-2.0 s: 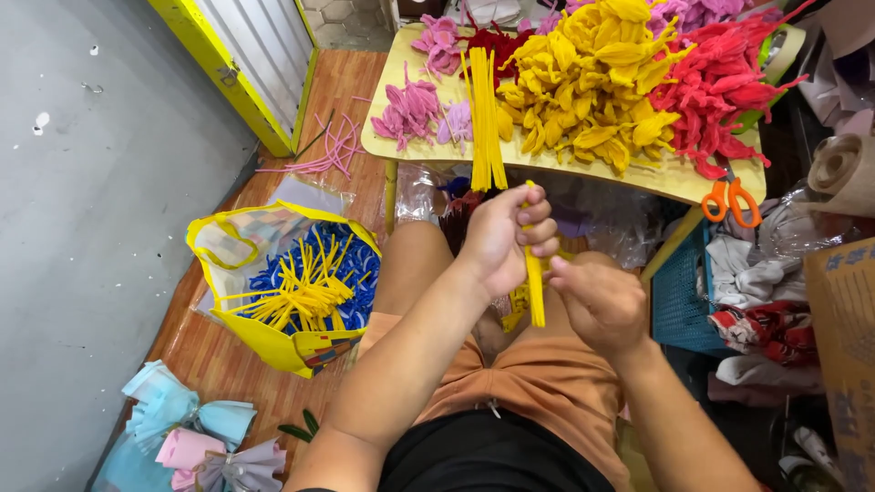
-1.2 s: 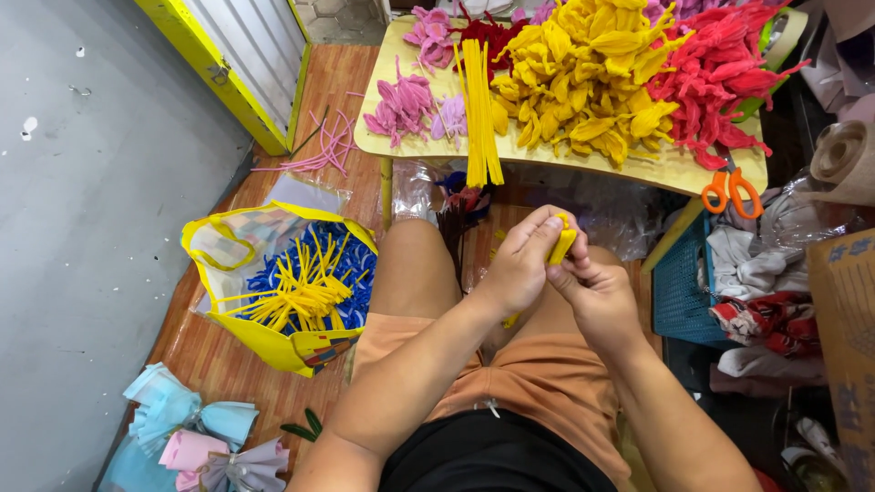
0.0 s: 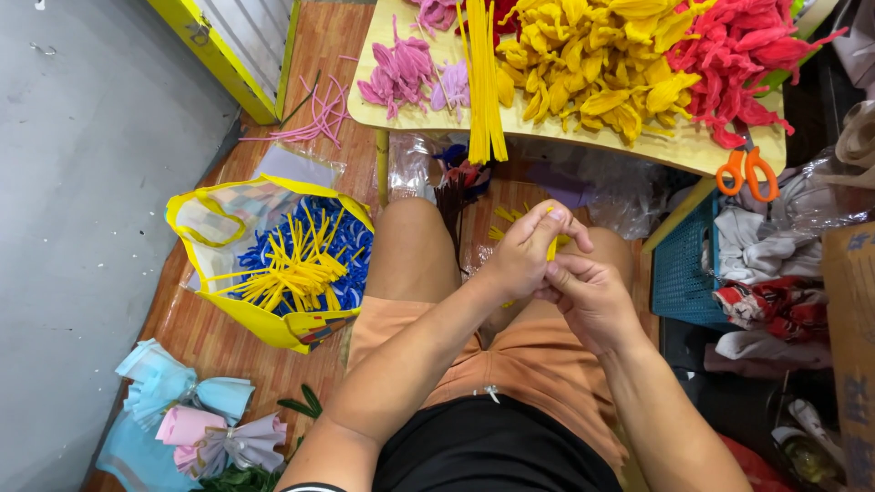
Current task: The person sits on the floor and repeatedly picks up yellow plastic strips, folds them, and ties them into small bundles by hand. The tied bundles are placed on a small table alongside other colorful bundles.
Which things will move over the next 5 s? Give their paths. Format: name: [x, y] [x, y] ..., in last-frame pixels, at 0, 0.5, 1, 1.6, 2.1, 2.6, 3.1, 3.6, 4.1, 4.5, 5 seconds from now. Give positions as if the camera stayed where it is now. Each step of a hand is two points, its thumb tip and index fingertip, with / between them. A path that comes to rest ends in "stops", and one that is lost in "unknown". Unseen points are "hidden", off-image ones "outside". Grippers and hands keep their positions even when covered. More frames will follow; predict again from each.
small bunch of yellow pipe cleaners: [552, 247] [545, 248] [528, 241] [496, 200] [493, 204] [495, 186] [575, 250] [574, 238] [580, 243] [588, 246] [589, 254]
single yellow pipe cleaner: hidden hidden hidden hidden [516, 104] [518, 229] [617, 271] [598, 252] [603, 254] [607, 252] [631, 284]
left hand: [562, 211]/[567, 237] [547, 211]/[554, 228] [524, 213]/[534, 229] [488, 202]/[499, 213] [484, 210]/[501, 211] [495, 194]/[514, 192] [566, 253]/[579, 265] [567, 246]/[595, 216] [573, 253]/[602, 227] [578, 254]/[609, 233] [588, 255]/[610, 243]
right hand: [548, 265]/[538, 262] [543, 260]/[534, 252] [528, 256]/[525, 255] [520, 149]/[522, 142] [518, 131]/[522, 134] [530, 258]/[532, 253] [692, 202]/[664, 201] [606, 258]/[600, 252] [609, 259]/[600, 257] [615, 254]/[605, 254] [608, 259]/[608, 263]

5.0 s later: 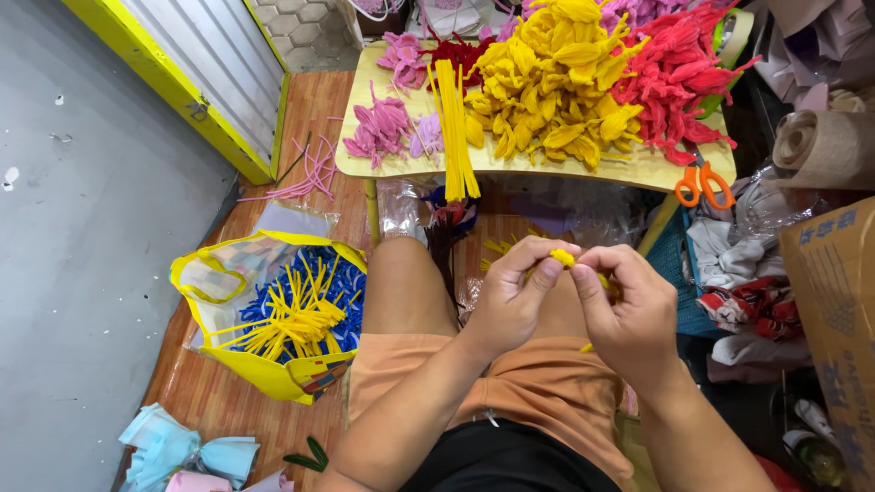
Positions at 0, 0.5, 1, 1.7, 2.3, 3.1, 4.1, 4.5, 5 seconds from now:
single yellow pipe cleaner: [602, 280] [575, 268] [551, 257] [570, 314] [569, 314] [614, 274] [536, 247] [556, 258] [565, 318]
left hand: [558, 258]/[577, 245] [547, 255]/[564, 246] [468, 214]/[479, 211] [566, 280]/[567, 290] [568, 278]/[569, 281] [581, 299]/[586, 314] [517, 250]/[511, 248] [527, 267]/[523, 265] [532, 315]/[522, 320]
right hand: [578, 260]/[579, 264] [586, 272]/[597, 260] [639, 300]/[645, 295] [545, 266]/[538, 251] [562, 253]/[551, 247] [708, 190]/[702, 191] [529, 250]/[531, 254] [545, 256]/[538, 272] [546, 315]/[542, 318]

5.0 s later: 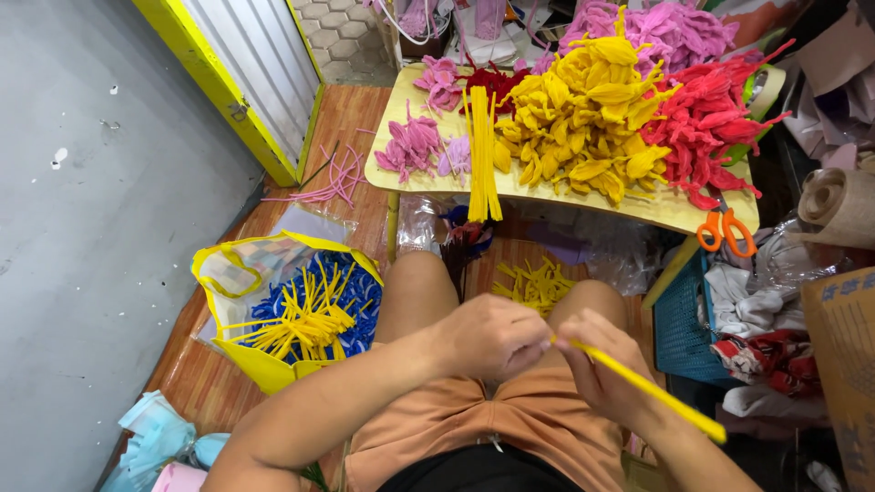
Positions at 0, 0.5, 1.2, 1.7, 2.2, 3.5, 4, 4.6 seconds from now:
single yellow pipe cleaner: [581, 347] [561, 318] [585, 361] [576, 329] [481, 304] hidden hidden hidden
left hand: [549, 341]/[538, 344] [551, 324]/[545, 321] [572, 362]/[569, 381] [561, 329]/[559, 322] [503, 337]/[509, 350] [494, 210]/[498, 207] [510, 223]/[509, 214] [517, 228]/[515, 215]
right hand: [563, 342]/[558, 345] [615, 318]/[624, 304] [581, 359]/[574, 359] [572, 337]/[569, 338] [512, 334]/[524, 340] [510, 208]/[511, 206] [520, 196]/[523, 198] [517, 201]/[523, 206]

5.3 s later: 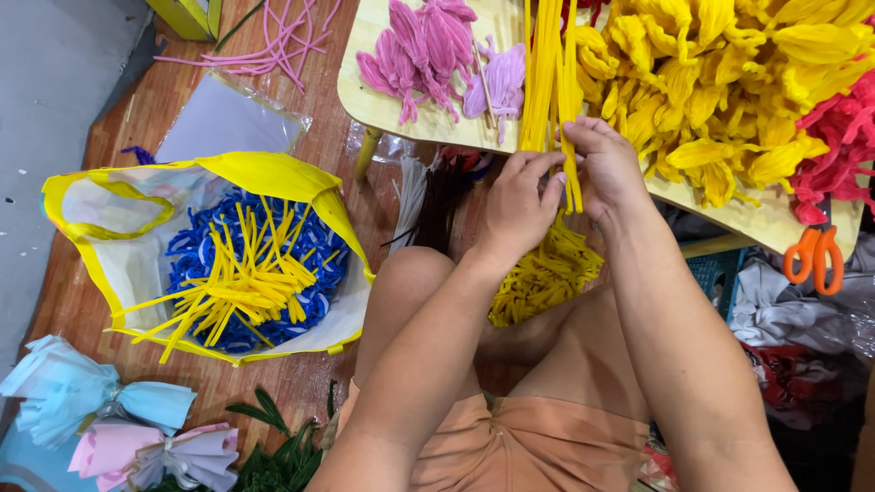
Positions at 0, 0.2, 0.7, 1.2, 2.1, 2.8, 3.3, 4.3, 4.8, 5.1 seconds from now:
small bunch of yellow pipe cleaners: [567, 96] [563, 96] [620, 116] [582, 309] [770, 458] [765, 388] [749, 387] [702, 355] [687, 345] [680, 336]
left hand: [560, 175]/[562, 156] [568, 177]/[556, 160] [568, 173]/[560, 152] [586, 184]/[604, 195] outside [813, 359]/[834, 392] [799, 375]/[818, 388] [773, 345]/[749, 370] [757, 342]/[735, 361] [742, 325]/[721, 343]
right hand: [567, 125]/[575, 125] [563, 127]/[568, 126] [607, 157]/[604, 149] [582, 392]/[584, 379] [777, 442]/[733, 445] [743, 406]/[706, 428] [734, 395]/[704, 407] [640, 413]/[619, 370] [621, 389]/[619, 357] [618, 387]/[611, 362]

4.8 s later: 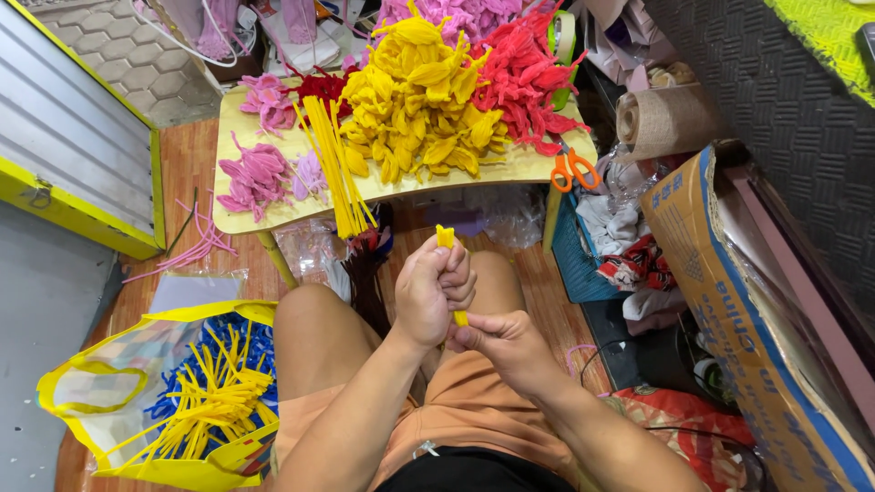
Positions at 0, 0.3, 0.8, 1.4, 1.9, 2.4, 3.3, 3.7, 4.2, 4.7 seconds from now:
small bunch of yellow pipe cleaners: [451, 276] [444, 273] [448, 298] [462, 306] [472, 273] [465, 280] [468, 282] [465, 278] [461, 280] [441, 286]
left hand: [450, 250]/[450, 266] [437, 246]/[434, 260] [439, 225]/[433, 260] [459, 229]/[452, 260] [479, 253]/[490, 263] [471, 267]/[478, 276] [468, 258]/[469, 270] [467, 258]/[470, 270] [469, 259]/[469, 271] [440, 275]/[443, 284]
right hand: [455, 330]/[448, 312] [454, 330]/[446, 317] [473, 306]/[479, 279] [471, 302]/[456, 312] [467, 282]/[457, 290] [458, 282]/[464, 303] [483, 294]/[471, 297] [474, 289]/[467, 301] [466, 297]/[461, 304] [447, 307]/[451, 314]

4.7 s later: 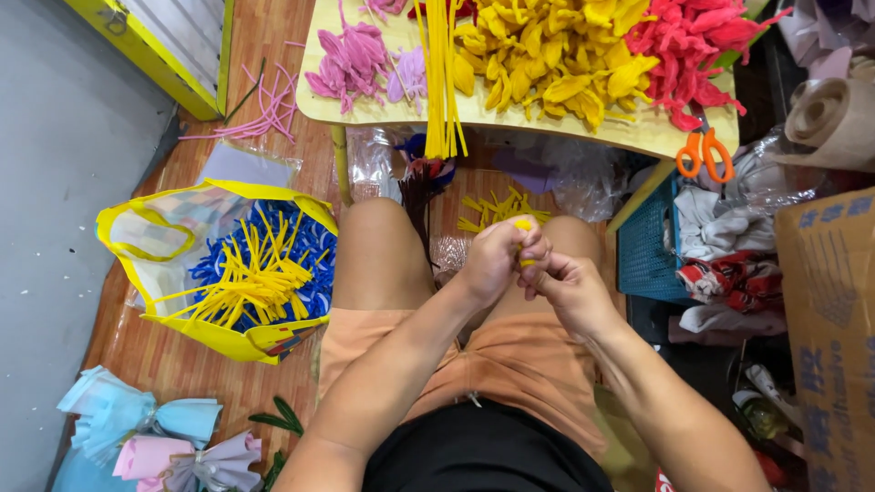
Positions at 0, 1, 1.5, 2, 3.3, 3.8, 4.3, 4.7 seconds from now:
small bunch of yellow pipe cleaners: [525, 243] [439, 171] [438, 172] [433, 183] [539, 243] [553, 255] hidden hidden
single yellow pipe cleaner: hidden [462, 108] [474, 34] [516, 64] [582, 272] [596, 281] [515, 229] [604, 252]
left hand: [533, 232]/[533, 243] [431, 174]/[450, 187] [435, 178]/[451, 186] [429, 181]/[453, 188] [535, 254]/[565, 230] [552, 261]/[580, 239] [476, 210]/[494, 199] [487, 212]/[497, 221]
right hand: [520, 266]/[521, 274] [474, 156]/[477, 146] [482, 33]/[471, 22] [549, 69]/[543, 61] [565, 256]/[566, 254] [571, 255]/[592, 234] [573, 287]/[571, 255] [767, 244]/[746, 237]

